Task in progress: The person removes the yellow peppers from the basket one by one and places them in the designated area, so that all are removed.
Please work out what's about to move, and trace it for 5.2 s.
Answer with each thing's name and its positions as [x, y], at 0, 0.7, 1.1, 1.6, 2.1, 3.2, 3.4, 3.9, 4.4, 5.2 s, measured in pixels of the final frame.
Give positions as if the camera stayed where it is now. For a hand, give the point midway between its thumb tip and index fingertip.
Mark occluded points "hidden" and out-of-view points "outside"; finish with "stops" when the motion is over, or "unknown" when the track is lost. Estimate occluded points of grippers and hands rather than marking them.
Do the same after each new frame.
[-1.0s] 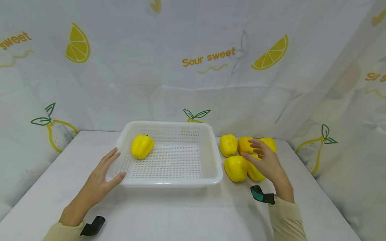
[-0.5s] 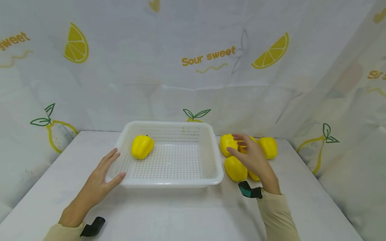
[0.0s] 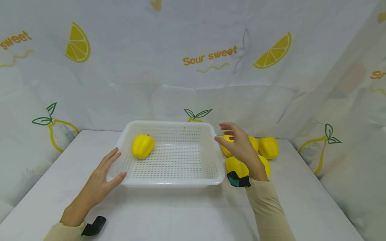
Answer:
yellow bell pepper: [144, 146] [144, 146] [144, 146] [144, 146] [144, 146] [144, 146] [144, 146] [144, 146] [143, 148] [141, 156]
right hand: [222, 132] [199, 129] [190, 130] [180, 131] [170, 132] [153, 142] [151, 143] [150, 142] [150, 146] [149, 153]

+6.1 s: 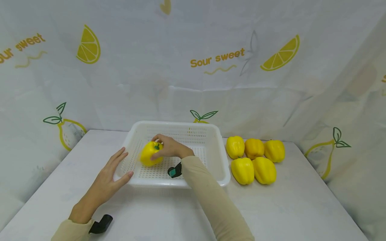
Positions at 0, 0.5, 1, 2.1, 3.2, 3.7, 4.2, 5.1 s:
yellow bell pepper: [151, 154] [154, 152] [154, 149] [154, 145] [155, 138] [162, 135] [170, 134] [188, 139]
right hand: [155, 152] [154, 152] [155, 150] [155, 143] [156, 136] [163, 132] [171, 129] [189, 134]

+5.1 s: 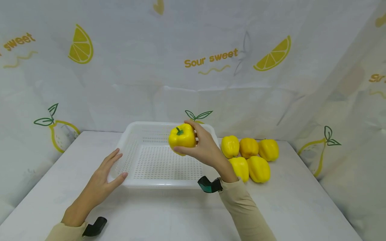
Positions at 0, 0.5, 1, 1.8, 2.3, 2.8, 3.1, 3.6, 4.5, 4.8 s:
yellow bell pepper: [182, 139] [196, 143] [202, 145] [211, 151] [213, 153] [219, 151] [227, 149] [241, 146] [261, 146] [268, 146]
right hand: [184, 135] [198, 139] [204, 142] [213, 148] [216, 150] [223, 149] [232, 146] [245, 141] [268, 140] [275, 141]

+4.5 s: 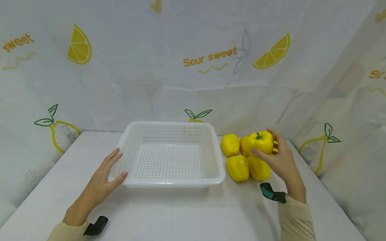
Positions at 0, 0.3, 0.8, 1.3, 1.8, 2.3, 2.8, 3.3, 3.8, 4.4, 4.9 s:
yellow bell pepper: [261, 145] [268, 145] [275, 148] [279, 151] [282, 155] [282, 161] [281, 165] [281, 167] stops
right hand: [267, 139] [275, 139] [281, 141] [285, 144] [287, 148] [287, 153] [285, 155] stops

